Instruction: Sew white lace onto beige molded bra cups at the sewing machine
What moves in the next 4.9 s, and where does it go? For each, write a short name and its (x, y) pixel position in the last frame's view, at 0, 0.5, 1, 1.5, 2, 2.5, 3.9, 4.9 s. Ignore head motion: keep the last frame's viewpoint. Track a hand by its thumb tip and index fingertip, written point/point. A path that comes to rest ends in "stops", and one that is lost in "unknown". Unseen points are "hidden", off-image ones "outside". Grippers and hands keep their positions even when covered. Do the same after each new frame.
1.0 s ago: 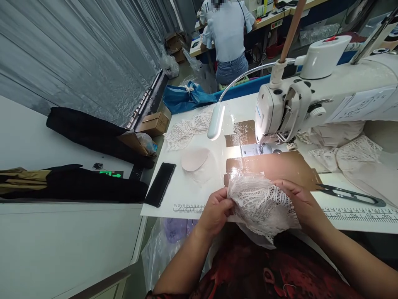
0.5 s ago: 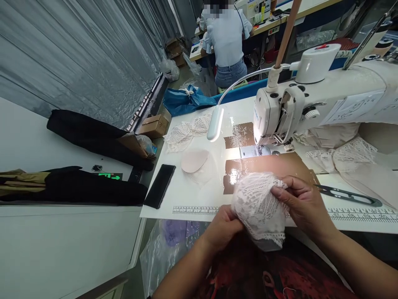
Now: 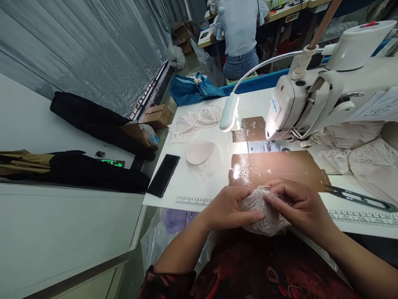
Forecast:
white lace-covered bra cup: (262, 212) (262, 207) (267, 203) (273, 204) (260, 187) (254, 159) (249, 148) (266, 179)
left hand: (265, 218)/(262, 203) (267, 200)/(261, 195) (273, 189)/(264, 195) (279, 192)/(269, 195) (244, 165)/(238, 170) (277, 169)/(270, 172) (259, 152)/(265, 145) (270, 173)/(272, 162)
right hand: (266, 197)/(268, 205) (269, 191)/(274, 200) (274, 186)/(276, 190) (272, 185)/(274, 192) (286, 175)/(279, 175) (285, 160)/(277, 163) (283, 163)/(268, 155) (281, 163)/(271, 161)

